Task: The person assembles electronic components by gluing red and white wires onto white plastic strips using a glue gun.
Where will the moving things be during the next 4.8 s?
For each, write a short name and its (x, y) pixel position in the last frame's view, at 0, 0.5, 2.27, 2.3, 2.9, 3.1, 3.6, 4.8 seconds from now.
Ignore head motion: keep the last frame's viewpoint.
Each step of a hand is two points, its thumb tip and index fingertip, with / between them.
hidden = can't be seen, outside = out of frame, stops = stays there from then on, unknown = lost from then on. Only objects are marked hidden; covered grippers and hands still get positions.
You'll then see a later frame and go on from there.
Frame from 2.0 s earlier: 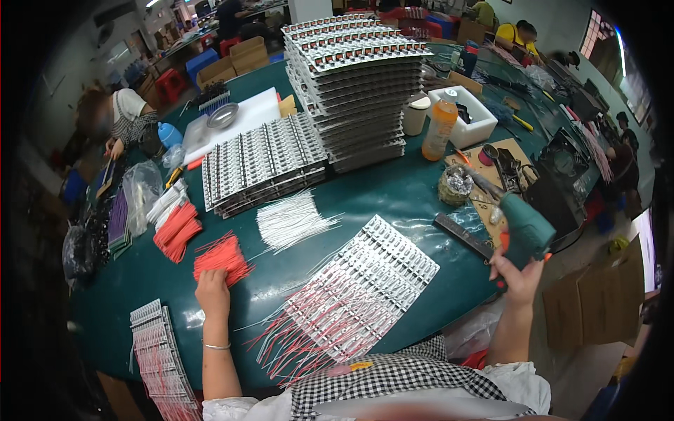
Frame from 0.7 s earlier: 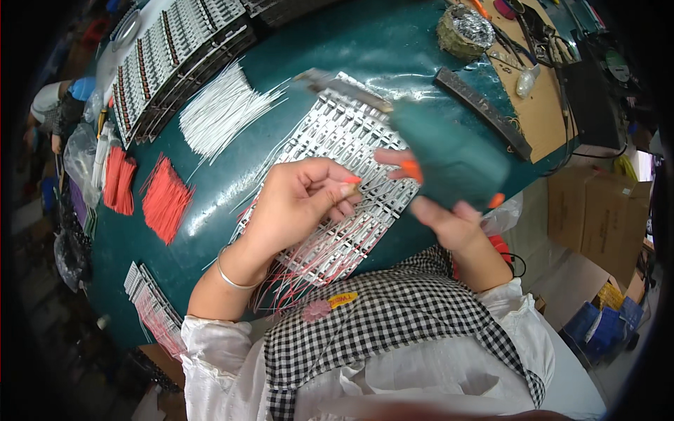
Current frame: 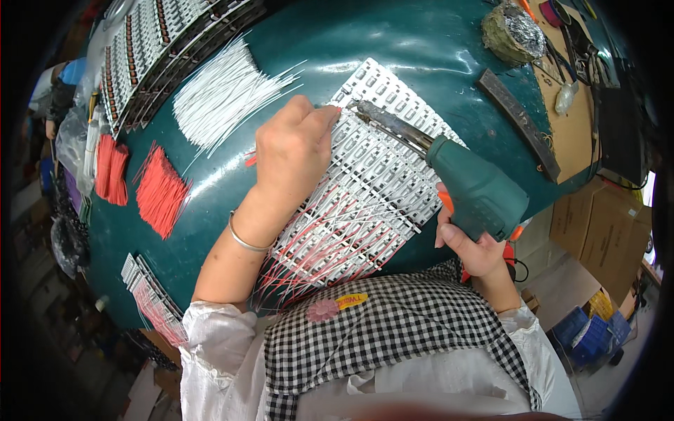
green soldering gun: (471, 184) (459, 175) (463, 186) (466, 186) (495, 188) (498, 190) (479, 194) (487, 202)
small bunch of red wires: (252, 160) (254, 161) (260, 164) (259, 166) (260, 170) (244, 153) (267, 168) hidden
left hand: (330, 119)/(336, 113) (331, 120)/(336, 114) (337, 127)/(343, 121) (336, 129)/(342, 122) (340, 125)/(343, 120) (330, 122)/(338, 118) (349, 130)/(352, 127) (351, 139)/(359, 135)
right hand: (443, 223)/(446, 212) (430, 215)/(433, 202) (440, 223)/(442, 206) (440, 223)/(442, 205) (458, 229)/(463, 184) (464, 232)/(470, 194) (449, 229)/(453, 216) (458, 239)/(463, 200)

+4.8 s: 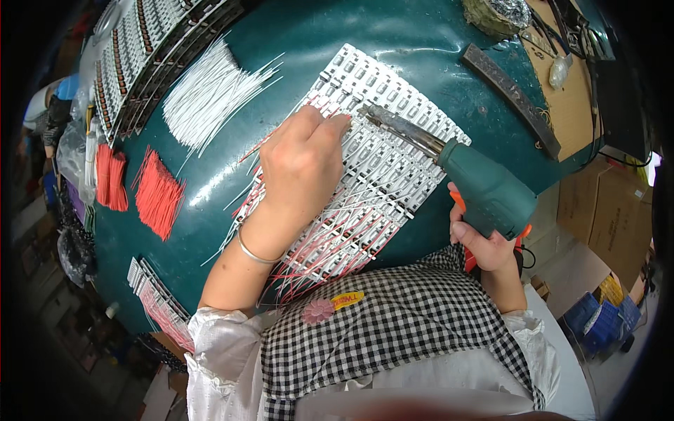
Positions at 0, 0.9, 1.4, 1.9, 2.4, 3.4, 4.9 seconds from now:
green soldering gun: (482, 185) (475, 187) (494, 190) (488, 196) (482, 195) (508, 202) (507, 211)
left hand: (336, 129)/(343, 124) (342, 127)/(348, 121) (339, 132)/(348, 125) (345, 138)/(355, 132) (351, 134)/(358, 129) (354, 148)/(367, 140) (361, 149)/(370, 147)
right hand: (455, 225)/(458, 185) (449, 223)/(451, 210) (461, 229)/(464, 216) (457, 232)/(461, 222) (454, 230)/(456, 212) (475, 239)/(480, 208) (474, 248)/(477, 224)

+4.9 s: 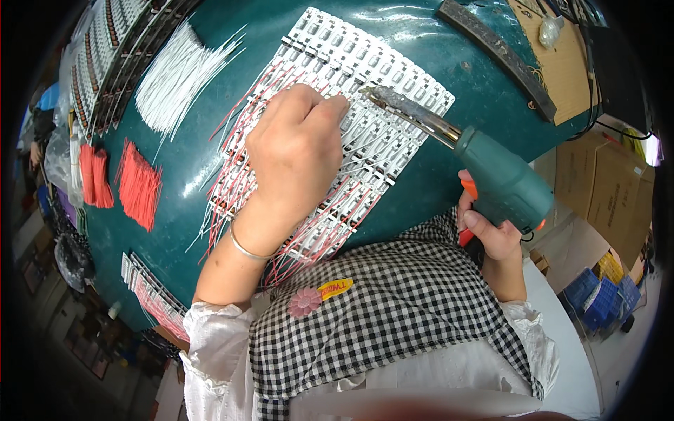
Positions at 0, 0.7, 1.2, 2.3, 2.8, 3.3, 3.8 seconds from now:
green soldering gun: (499, 175) (481, 176) (499, 174) (521, 162) (521, 165) (514, 152) (516, 153)
small bunch of red wires: hidden hidden hidden (146, 188) (128, 187) (363, 171) (369, 165)
left hand: (330, 112)/(339, 108) (338, 117)/(346, 109) (340, 118)/(347, 114) (156, 189)/(151, 188) (131, 187)/(129, 184) (358, 179)/(366, 179) (360, 170)/(363, 167)
right hand: (465, 216)/(467, 189) (455, 213)/(457, 183) (464, 214)/(468, 171) (479, 207)/(485, 150) (478, 211)/(482, 150) (451, 204)/(457, 125) (467, 201)/(465, 131)

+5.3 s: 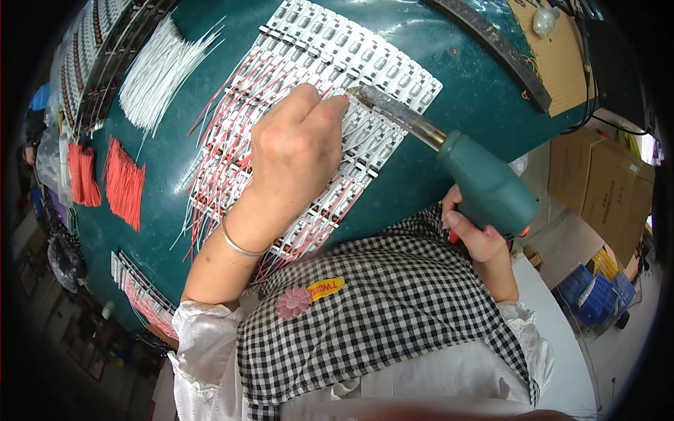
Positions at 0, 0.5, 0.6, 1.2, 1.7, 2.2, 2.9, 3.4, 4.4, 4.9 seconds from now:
green soldering gun: (482, 180) (507, 178) (514, 184) (498, 187) (512, 183) (517, 189) (497, 192) (490, 194) (513, 194) (497, 200)
small bunch of red wires: hidden (246, 165) (247, 165) (254, 161) (256, 160) (259, 164) (263, 168) (297, 155) (374, 129) hidden
left hand: (336, 113)/(341, 104) (332, 112)/(341, 103) (326, 110)/(338, 101) (341, 122)/(353, 109) (348, 118)/(352, 113) (327, 125)/(349, 118) (356, 120)/(363, 114) (359, 120)/(364, 113) (344, 144)/(364, 133) (356, 133)/(368, 124)
right hand: (446, 216)/(450, 193) (466, 219)/(472, 173) (470, 221)/(476, 175) (459, 222)/(467, 187) (469, 222)/(472, 182) (477, 226)/(483, 179) (461, 225)/(467, 194) (459, 224)/(466, 196) (474, 230)/(481, 186) (463, 232)/(468, 195)

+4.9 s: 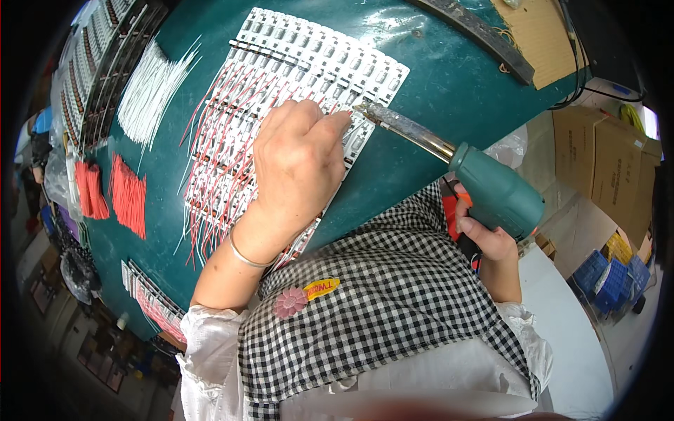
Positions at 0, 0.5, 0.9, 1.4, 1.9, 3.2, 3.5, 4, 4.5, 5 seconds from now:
green soldering gun: (493, 187) (487, 186) (501, 183) (511, 186) (498, 190) (506, 192) (503, 193) (502, 192) (518, 181) (509, 101)
left hand: (334, 131)/(344, 121) (339, 127)/(347, 119) (341, 129)/(345, 122) (338, 126)/(342, 123) (343, 139)/(353, 126) (353, 137)/(359, 132) (358, 139)/(361, 134) (359, 134)/(358, 137) (359, 135)/(360, 134) (193, 114)/(188, 114)
right hand: (459, 225)/(461, 185) (457, 222)/(459, 193) (460, 222)/(465, 184) (472, 226)/(477, 181) (464, 229)/(467, 187) (473, 228)/(476, 188) (468, 229)/(477, 183) (468, 225)/(475, 190) (480, 222)/(489, 171) (452, 162)/(462, 85)

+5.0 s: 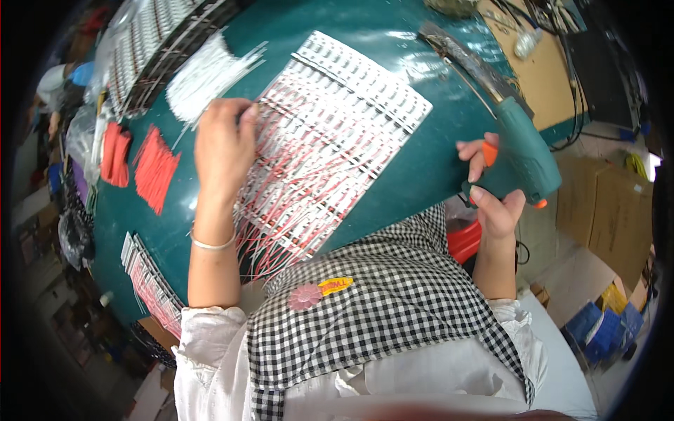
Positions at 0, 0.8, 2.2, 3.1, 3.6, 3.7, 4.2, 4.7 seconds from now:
green soldering gun: (523, 145) (494, 67) (525, 73) (525, 89) (520, 83) (519, 84) (506, 80) (546, 93)
white panel with red and white wires: (326, 145) (298, 159) (154, 303) (129, 319) (129, 319) hidden hidden hidden
white panel without wires: (147, 40) (147, 40) (147, 40) (146, 36) (146, 23) (152, 17) (130, 32) (258, 132)
left hand: (254, 107)/(247, 106) (260, 144)/(255, 127) (146, 252)/(126, 239) (136, 109)/(115, 83) (133, 95)/(119, 71) (134, 90)/(124, 65) (82, 127)/(82, 104) (171, 264)/(168, 241)
right hand: (475, 190)/(489, 130) (457, 125)/(458, 67) (494, 119)/(489, 68) (496, 133)/(494, 83) (491, 133)/(489, 79) (488, 133)/(488, 84) (480, 130)/(482, 79) (515, 120)/(523, 90)

